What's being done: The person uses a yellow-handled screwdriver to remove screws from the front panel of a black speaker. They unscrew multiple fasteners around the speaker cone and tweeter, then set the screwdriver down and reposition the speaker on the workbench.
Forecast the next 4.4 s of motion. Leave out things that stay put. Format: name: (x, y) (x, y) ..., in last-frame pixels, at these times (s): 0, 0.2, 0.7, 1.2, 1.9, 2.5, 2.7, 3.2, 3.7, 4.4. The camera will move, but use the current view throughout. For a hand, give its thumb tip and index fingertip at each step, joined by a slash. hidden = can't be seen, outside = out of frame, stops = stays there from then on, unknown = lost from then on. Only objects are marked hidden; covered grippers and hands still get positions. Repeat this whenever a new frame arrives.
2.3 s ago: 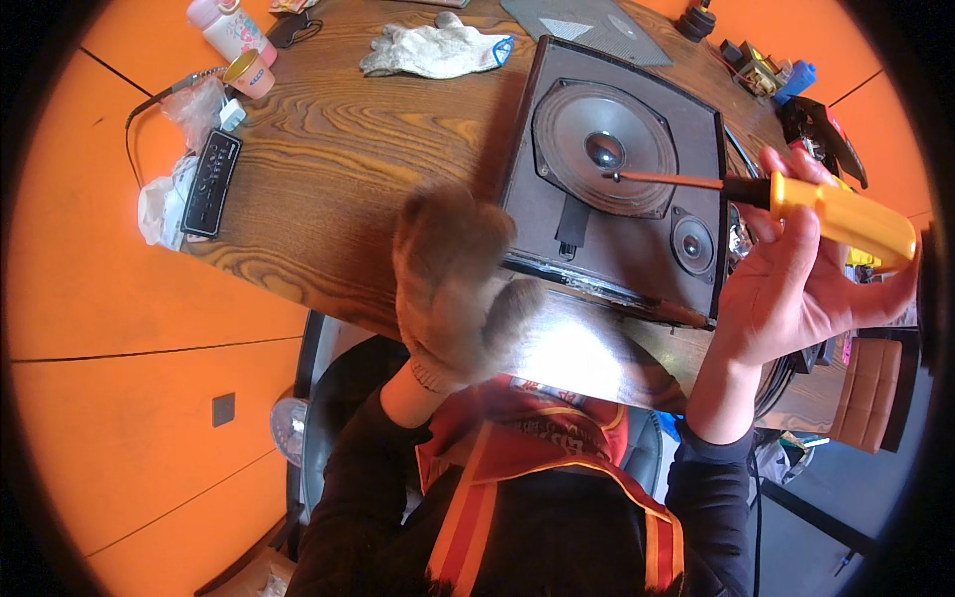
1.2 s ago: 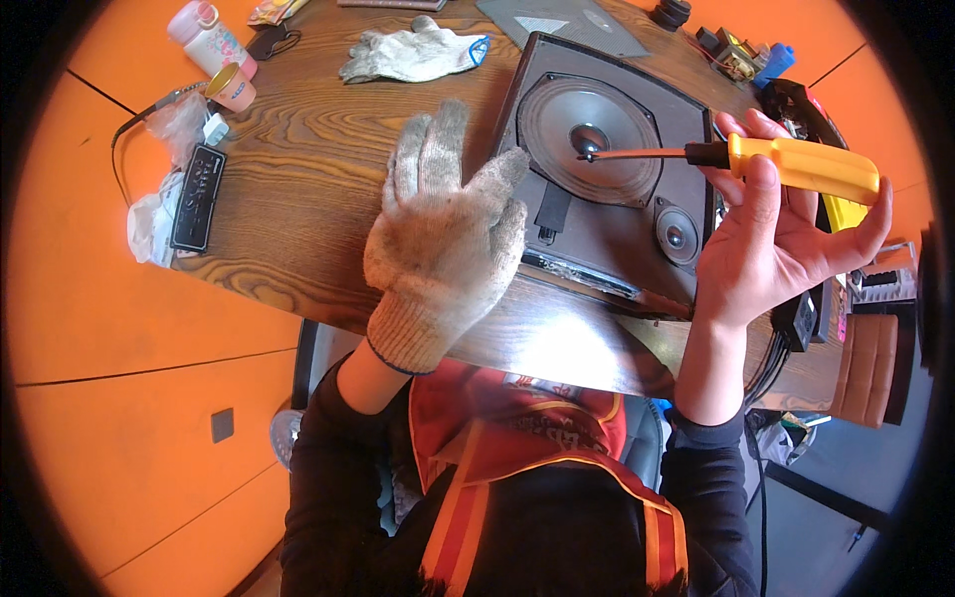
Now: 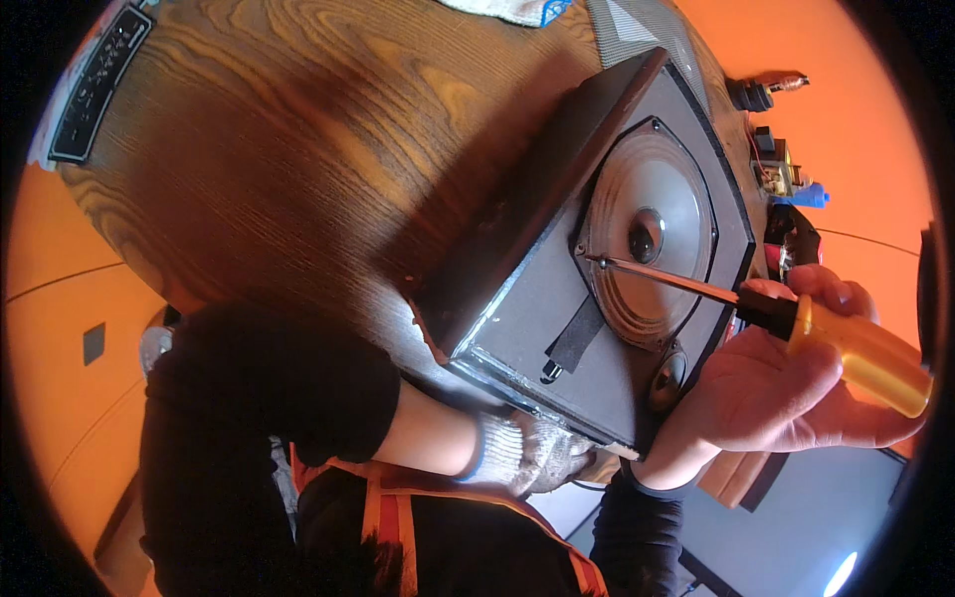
yellow-handled screwdriver: (791, 319) (789, 304) (778, 303) (775, 287) (764, 306) (772, 297) (778, 292) (777, 277) (770, 281) (776, 252)
small black screw: (597, 260) (599, 249) (591, 246) (587, 246) (583, 243) (591, 246) (593, 248) (582, 251) (582, 258) (587, 246)
left hand: (565, 456)/(605, 444) (567, 455)/(608, 443) (568, 455)/(607, 446) (565, 456)/(604, 451) (567, 428)/(600, 438) (571, 424)/(602, 434) stops

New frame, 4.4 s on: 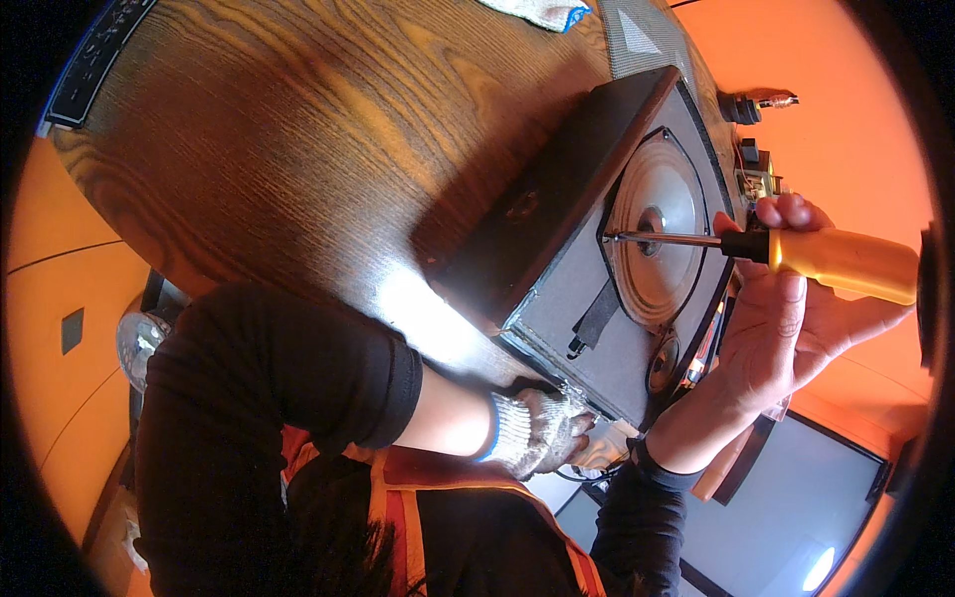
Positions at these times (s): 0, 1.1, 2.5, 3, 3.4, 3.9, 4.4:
yellow-handled screwdriver: (776, 249) (773, 256) (770, 247) (764, 252) (758, 262) (766, 249) (775, 210)
small black screw: (612, 234) (610, 235) (606, 221) (602, 219) (599, 220) (604, 221) (611, 200)
right hand: (790, 253)/(910, 239) (782, 265)/(906, 276) (800, 279)/(906, 254) (795, 254)/(918, 244) (781, 263)/(900, 279) (791, 257)/(907, 247) unknown

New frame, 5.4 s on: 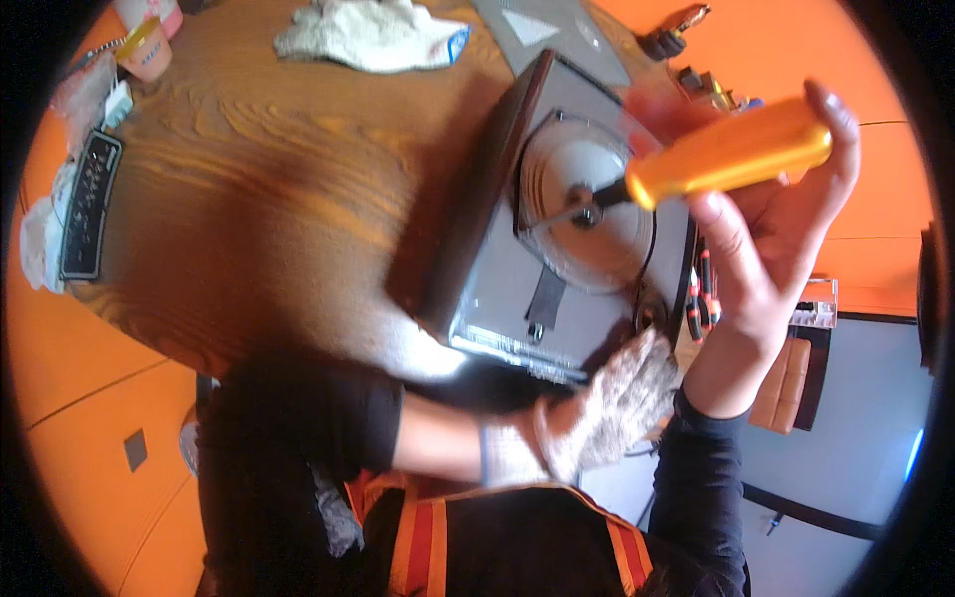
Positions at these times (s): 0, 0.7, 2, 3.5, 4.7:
yellow-handled screwdriver: (679, 170) (696, 132) (747, 194) (749, 294) (741, 372)
small black screw: (522, 233) (539, 237) (513, 225) (428, 265) hidden
left hand: (627, 410)/(677, 386) (636, 410)/(676, 375) (614, 430)/(665, 403) (593, 445)/(651, 429) (575, 314)/(602, 229)
right hand: (707, 184)/(805, 47) (683, 166)/(723, 13) (700, 232)/(814, 93) (744, 297)/(727, 251) (758, 362)/(745, 305)

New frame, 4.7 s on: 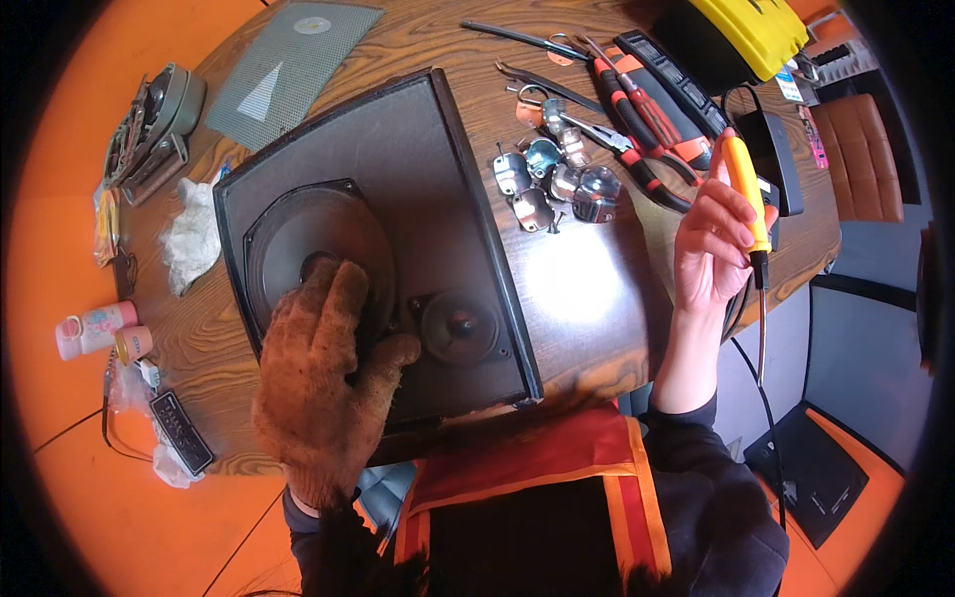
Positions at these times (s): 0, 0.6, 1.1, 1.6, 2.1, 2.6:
yellow-handled screwdriver: (755, 239) (753, 239) (753, 232) (745, 211) (620, 231) (576, 248)
black speaker: (380, 269) (380, 269) (380, 269) (380, 269) (380, 269) (418, 325)
left hand: (399, 350)/(350, 277) (408, 374)/(350, 311) (451, 457)/(385, 392) (466, 457)/(389, 412) (286, 465)/(263, 431) (342, 406)/(313, 380)
right hand: (773, 213)/(716, 128) (773, 214)/(711, 136) (759, 208)/(699, 143) (743, 189)/(688, 134) (612, 214)/(576, 196) (567, 279)/(543, 244)

